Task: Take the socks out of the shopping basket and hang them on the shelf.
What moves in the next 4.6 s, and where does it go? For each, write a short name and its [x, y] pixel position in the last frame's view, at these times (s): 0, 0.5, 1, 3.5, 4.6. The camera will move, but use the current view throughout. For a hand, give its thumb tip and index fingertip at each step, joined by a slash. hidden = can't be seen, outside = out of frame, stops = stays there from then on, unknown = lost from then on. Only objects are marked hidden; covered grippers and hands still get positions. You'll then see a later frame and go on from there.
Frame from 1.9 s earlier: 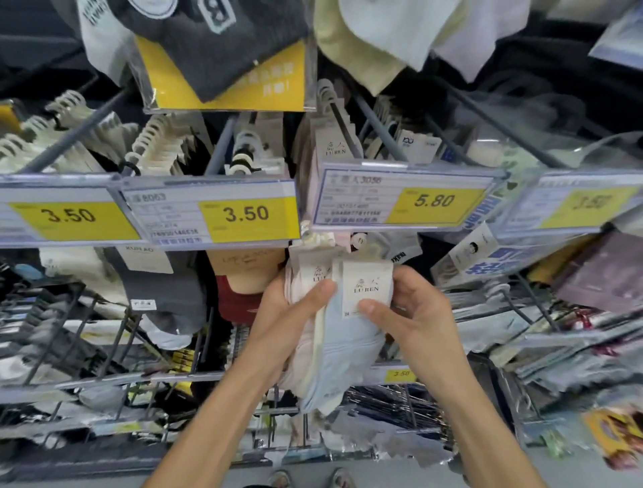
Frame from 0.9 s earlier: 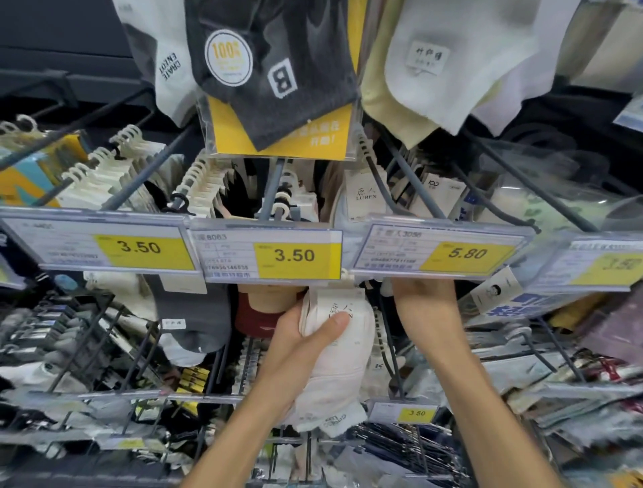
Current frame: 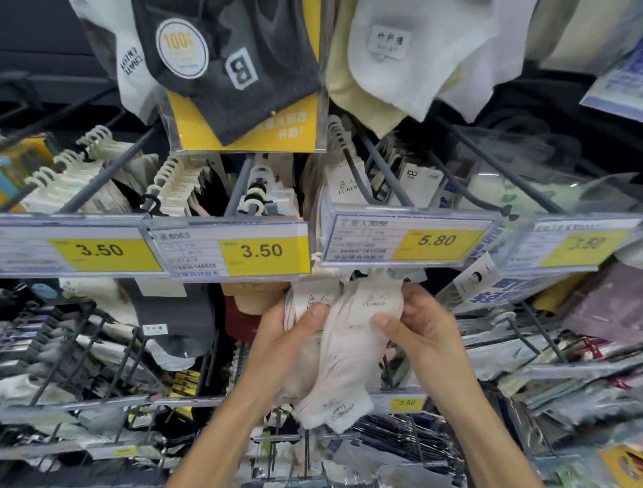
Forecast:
pale pink socks: [352, 347] [349, 270] [347, 198] hidden hidden
cream dotted socks: [306, 337] [313, 355] [307, 355] hidden hidden
left hand: [327, 305]/[332, 294] [319, 311]/[328, 299] [320, 307]/[328, 292] [349, 369]/[354, 343] outside

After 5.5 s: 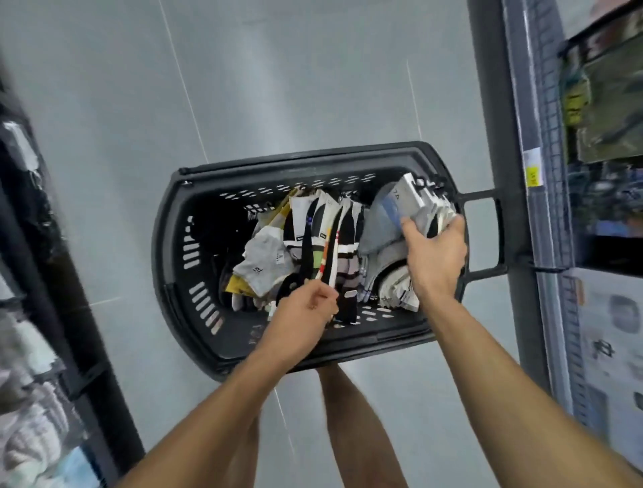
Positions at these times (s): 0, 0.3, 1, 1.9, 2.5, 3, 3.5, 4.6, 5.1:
left hand: [330, 296]/[340, 300] [243, 304]/[224, 241] unknown
right hand: [406, 215]/[432, 220] [439, 317]/[524, 213] unknown

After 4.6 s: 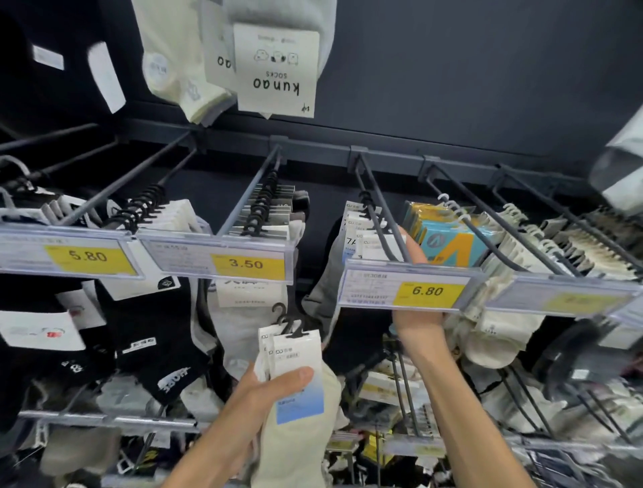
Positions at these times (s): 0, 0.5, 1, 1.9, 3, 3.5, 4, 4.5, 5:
black 7A socks: [362, 317] [355, 318] [344, 294] [329, 291] [329, 291] [329, 291] [329, 291] hidden hidden
cream 7A socks: [298, 418] [294, 421] [302, 424] [368, 392] [331, 309] [331, 309] [331, 309] hidden hidden
white 7A socks: [265, 352] [263, 355] [272, 357] [299, 398] [327, 401] [381, 350] [360, 320] [349, 325] hidden
left hand: [313, 381]/[312, 347] [312, 383]/[315, 350] [321, 386]/[323, 356] [316, 352]/[321, 337] [348, 353]/[354, 336] [349, 391]/[349, 385] [349, 414]/[350, 410] outside outside
right hand: [394, 257]/[377, 234] [395, 265]/[392, 246] [372, 294]/[369, 288] [385, 325]/[386, 299] [338, 353]/[325, 332] [405, 282]/[398, 260] [390, 310]/[383, 323] outside outside

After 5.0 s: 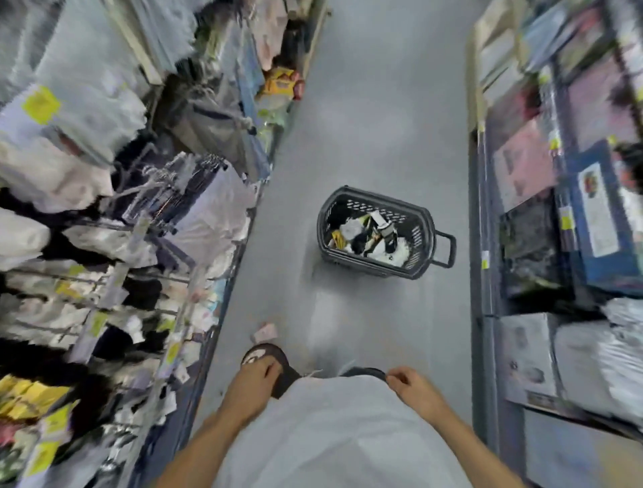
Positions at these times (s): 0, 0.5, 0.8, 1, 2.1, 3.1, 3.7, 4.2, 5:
black socks with wide gray stripes: [385, 231] [385, 231] [385, 231] [385, 231] [386, 245] [332, 71] outside outside outside
white socks with red markings: hidden hidden hidden hidden hidden [335, 104] outside [31, 6] outside
green striped socks: hidden hidden hidden [377, 223] [378, 239] hidden hidden hidden hidden
left hand: [276, 367]/[280, 379] [310, 249]/[307, 258] [337, 207]/[333, 213] [361, 212]/[360, 217] [384, 242]/[367, 233] [327, 70]/[307, 79] outside outside outside
right hand: [388, 382]/[386, 383] [383, 270]/[378, 269] [390, 225]/[388, 225] [387, 230]/[390, 230] [385, 241]/[380, 244] [330, 43]/[321, 21] outside outside outside

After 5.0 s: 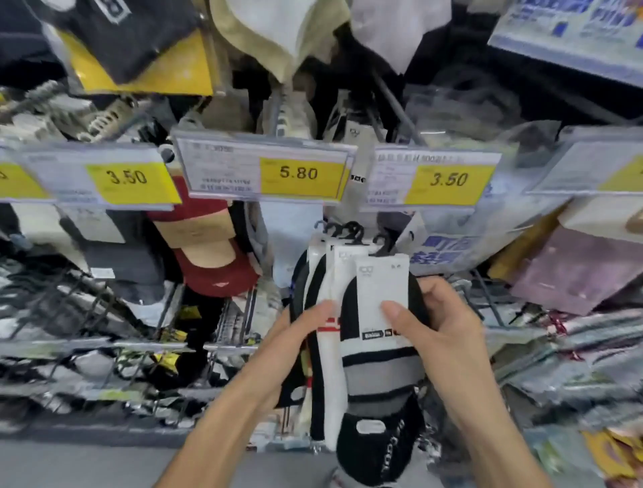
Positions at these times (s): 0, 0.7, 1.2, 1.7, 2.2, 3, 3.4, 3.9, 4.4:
black socks with wide gray stripes: [380, 362] [374, 284] [369, 239] [365, 197] [365, 197] [365, 197] [365, 197] hidden hidden
white socks with red markings: [332, 347] [335, 307] hidden hidden hidden hidden hidden hidden hidden
black ankle socks with white label: [313, 347] [295, 321] [295, 325] [295, 330] [322, 329] [319, 330] [336, 321] [379, 264] [363, 238]
green striped socks: hidden hidden hidden hidden [274, 346] [275, 338] [283, 332] [286, 308] [289, 319]
black striped socks with blue detail: hidden hidden hidden hidden [267, 282] [265, 275] [267, 273] [247, 279] [251, 286]
left hand: [332, 315]/[332, 294] [280, 285]/[271, 265] unknown
right hand: [378, 299]/[391, 299] [406, 225]/[413, 200] unknown

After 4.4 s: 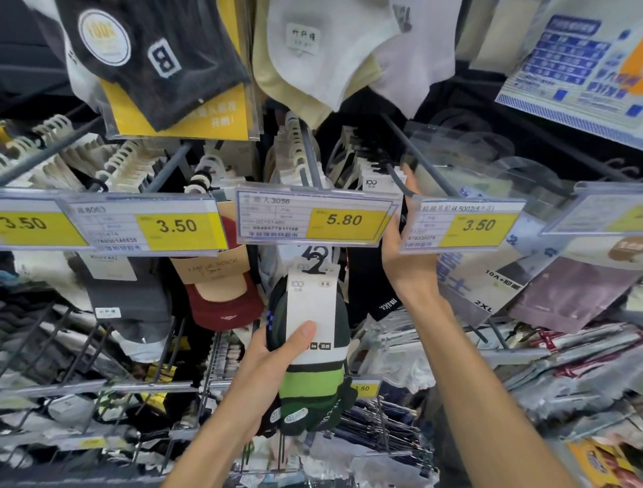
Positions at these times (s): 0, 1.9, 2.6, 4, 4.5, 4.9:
green striped socks: [311, 352] [376, 276] [355, 274] hidden hidden hidden
black striped socks with blue detail: [272, 320] [319, 321] [394, 288] hidden hidden hidden
left hand: [307, 330]/[298, 309] [320, 310]/[313, 335] [345, 358]/[351, 345] outside outside outside
right hand: [387, 229]/[387, 226] [391, 239]/[388, 240] [419, 235]/[415, 214] outside outside outside

